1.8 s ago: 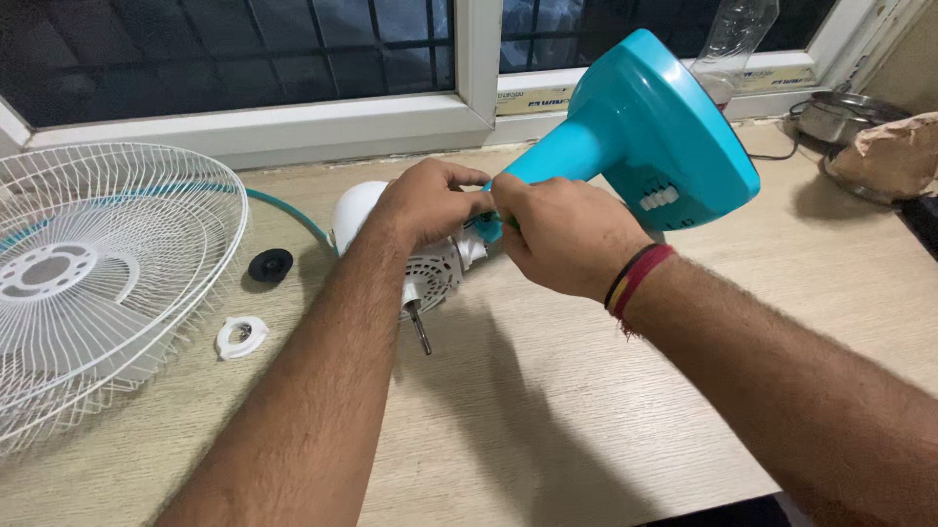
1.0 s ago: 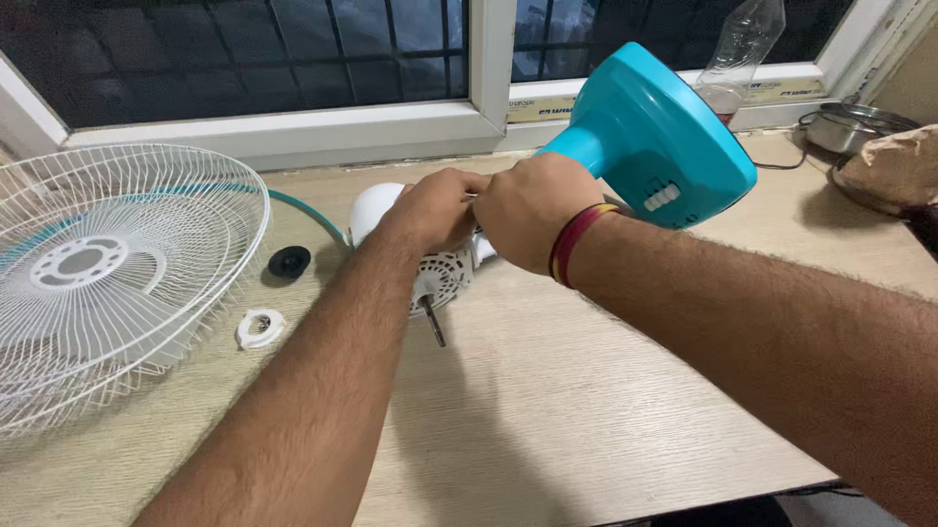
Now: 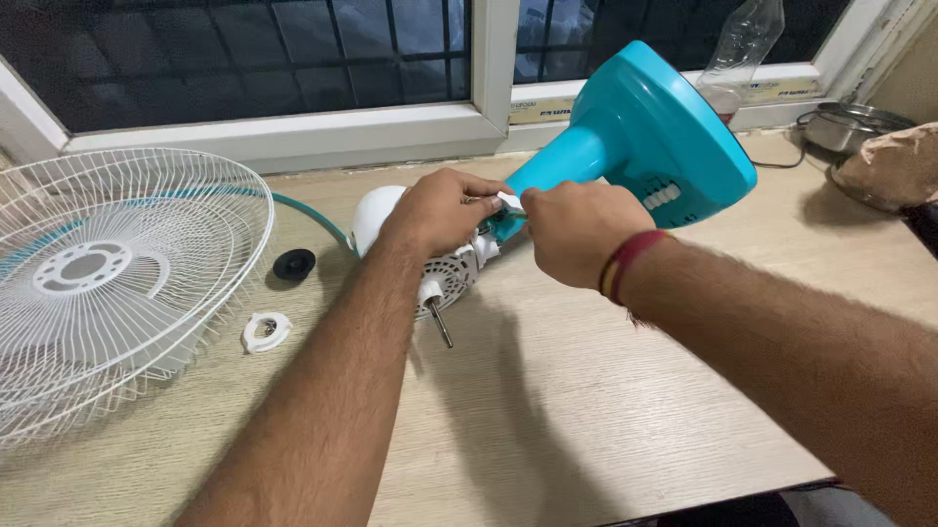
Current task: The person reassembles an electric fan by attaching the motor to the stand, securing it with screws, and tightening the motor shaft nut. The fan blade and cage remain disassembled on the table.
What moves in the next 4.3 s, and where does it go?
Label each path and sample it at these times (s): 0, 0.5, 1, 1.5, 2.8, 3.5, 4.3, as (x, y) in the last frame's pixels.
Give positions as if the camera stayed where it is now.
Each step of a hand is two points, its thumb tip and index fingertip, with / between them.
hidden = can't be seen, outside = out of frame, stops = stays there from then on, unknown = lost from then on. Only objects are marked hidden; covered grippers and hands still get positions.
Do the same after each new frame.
teal table fan stand with white motor: (567, 161) (565, 166) (569, 162) (569, 157) (555, 163) (541, 174) (538, 160)
green screwdriver: hidden (552, 263) hidden hidden (576, 276) (592, 260) (606, 269)
left hand: (498, 204)/(508, 196) (498, 204)/(505, 193) (494, 205)/(503, 197) (495, 206)/(499, 196) (491, 201)/(496, 186) (416, 259)/(397, 223) (423, 258)/(395, 211)
right hand: (541, 231)/(548, 223) (545, 266)/(557, 261) (528, 226)/(532, 231) (527, 225)/(534, 224) (566, 275)/(567, 272) (587, 265)/(587, 250) (525, 181)/(530, 175)

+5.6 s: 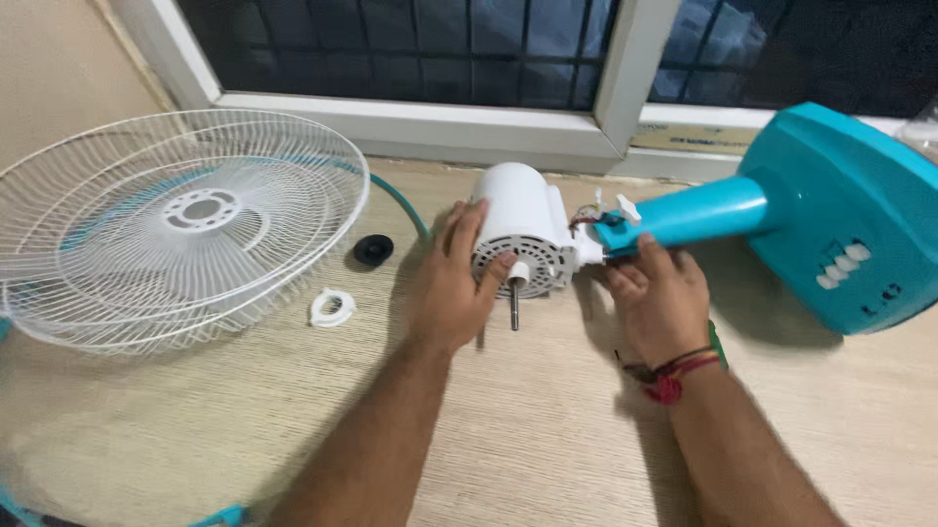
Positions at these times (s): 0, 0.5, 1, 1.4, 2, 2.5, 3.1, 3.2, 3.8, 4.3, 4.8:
white plastic ring nut: (331, 307) (331, 307) (330, 310) (344, 311) (378, 323) (327, 317) (333, 325) (333, 326) (338, 320) (334, 319) (344, 318)
left hand: (511, 250)/(478, 198) (458, 280)/(434, 246) (348, 327)/(313, 288) (357, 316)/(342, 297) (408, 334)/(371, 290) (357, 317)/(331, 285) (350, 332)/(335, 293) (347, 334)/(336, 294) (356, 323)/(334, 282) (341, 326)/(337, 284) (353, 331)/(344, 284)
right hand: (646, 236)/(644, 237) (555, 296)/(553, 312) (553, 298)/(552, 315) (555, 300)/(553, 317) (549, 307)/(568, 296) (484, 363)/(489, 350) (393, 343)/(389, 323) (385, 333)/(380, 319) (377, 335)/(381, 325) (415, 332)/(419, 331) (420, 326)/(406, 322)

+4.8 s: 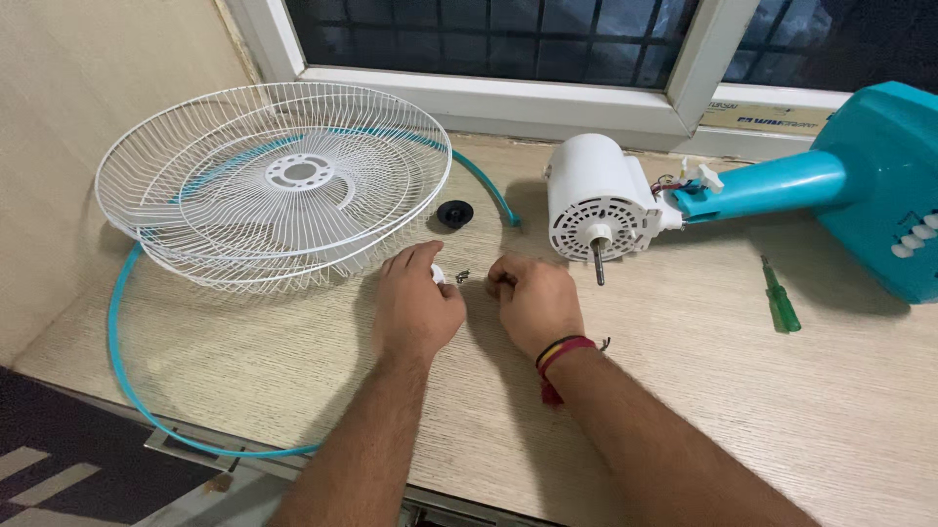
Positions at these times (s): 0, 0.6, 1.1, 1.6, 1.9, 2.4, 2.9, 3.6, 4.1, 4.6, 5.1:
teal table fan stand with white motor: (768, 183) (768, 183) (768, 183) (768, 183) (768, 183) (768, 183) (768, 183) (768, 183) (768, 183) (771, 175) (785, 172)
white plastic ring nut: (437, 274) (436, 277) (439, 276) (458, 268) (469, 273) stops
left hand: (442, 287)/(434, 245) (445, 287)/(435, 246) (443, 287)/(435, 247) (468, 283)/(465, 239) (478, 287)/(476, 243) (525, 284)/(509, 248) (604, 253)/(595, 282) (625, 260)/(615, 283) (611, 265)/(608, 267) (592, 291)/(598, 244) (633, 273)/(600, 187)
right hand: (504, 284)/(491, 281) (515, 292)/(497, 287) (517, 282)/(515, 273) (679, 278)/(679, 272) (659, 287)/(657, 283) (648, 287)/(647, 280) (655, 272)/(640, 264) (633, 270)/(629, 269) (659, 257)/(641, 265) (595, 249)/(609, 264) (617, 237)/(608, 260)

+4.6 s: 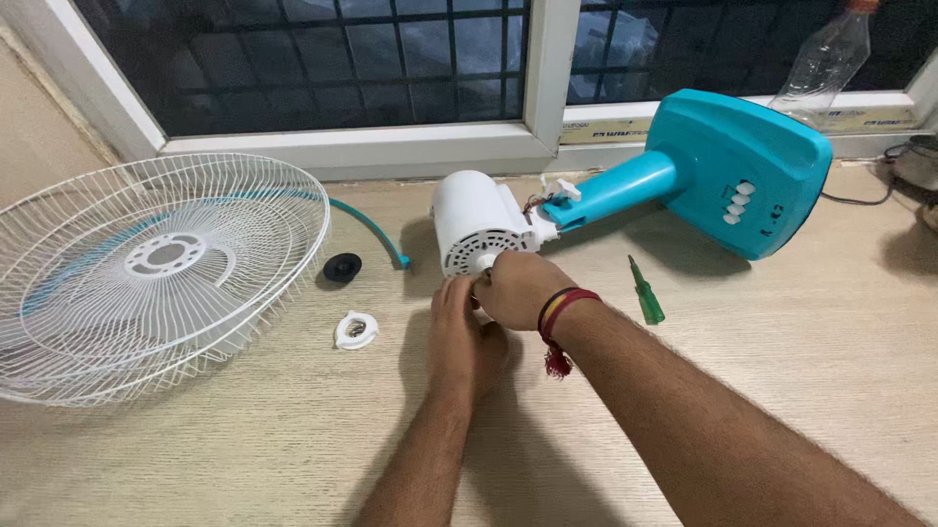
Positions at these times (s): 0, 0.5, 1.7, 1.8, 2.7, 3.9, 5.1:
left hand: (486, 324)/(481, 278) (516, 300)/(462, 227) (512, 270)/(455, 220) (508, 272)/(453, 224) (518, 280)/(442, 217) (514, 265)/(445, 216) (469, 271)/(485, 276)
right hand: (481, 283)/(501, 292) (492, 270)/(490, 293) (489, 264)/(500, 287) (489, 262)/(498, 285) (496, 245)/(504, 262) (489, 263)/(502, 286) (479, 283)/(480, 305)

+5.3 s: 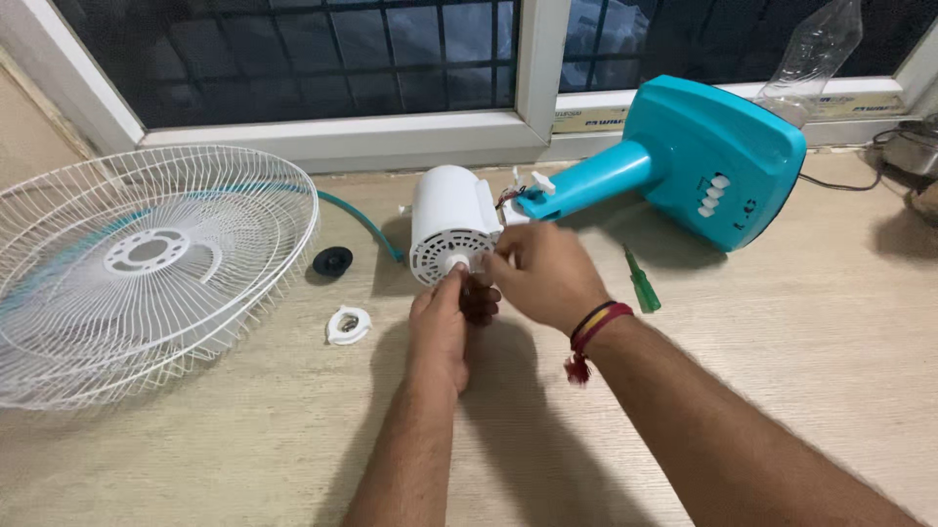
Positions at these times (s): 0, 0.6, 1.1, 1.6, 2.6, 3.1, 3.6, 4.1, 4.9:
teal table fan stand with white motor: (594, 177) (595, 176) (593, 175) (601, 178) (597, 179) (604, 180) (651, 108) (511, 147) (556, 159)
left hand: (457, 264)/(477, 275) (465, 265)/(482, 307) (464, 271)/(479, 308) (468, 274)/(480, 299) (457, 261)/(471, 285) (456, 256)/(468, 275) (427, 28)/(417, 73) outside outside
right hand: (485, 261)/(501, 265) (475, 227)/(461, 206) (505, 250)/(516, 229) (545, 275)/(544, 277) (566, 256)/(589, 191) (586, 187)/(573, 179) (589, 145)/(613, 96) (468, 157)/(512, 154) (573, 101)/(578, 99)

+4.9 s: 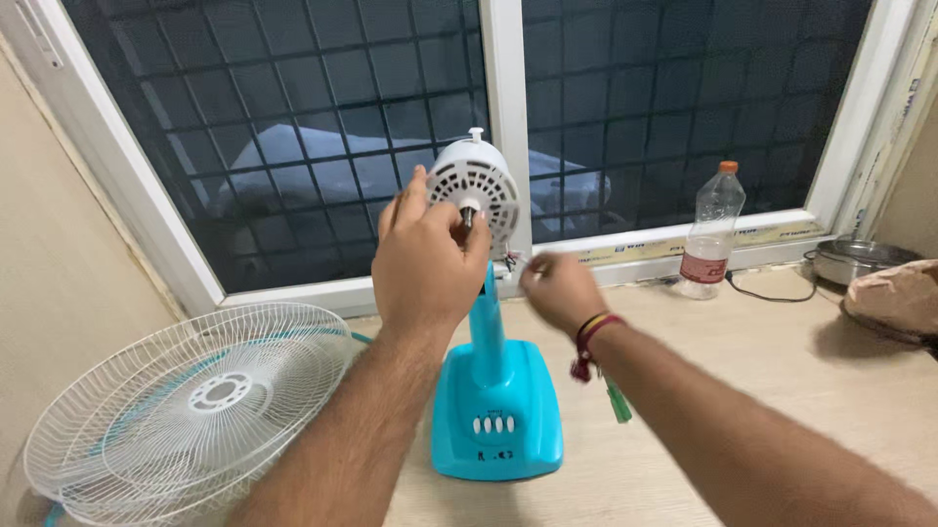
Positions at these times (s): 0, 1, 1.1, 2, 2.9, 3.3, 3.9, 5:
teal table fan stand with white motor: (487, 322) (468, 341) (467, 341) (465, 332) stops
small metal screw: hidden hidden hidden (491, 177) hidden hidden (464, 175) hidden
left hand: (477, 222)/(458, 239) (469, 226)/(462, 246) (470, 228)/(463, 245) (482, 205)/(449, 157) (501, 289)/(447, 166) (456, 239)/(448, 160) (459, 299)/(457, 157) (458, 290)/(450, 157)
right hand: (520, 271)/(526, 269) (482, 185)/(478, 163) (484, 186)/(482, 164) (490, 185)/(486, 168) (542, 240)/(524, 229) (534, 198)/(526, 200) (478, 183)/(470, 183) (473, 201)/(475, 193)

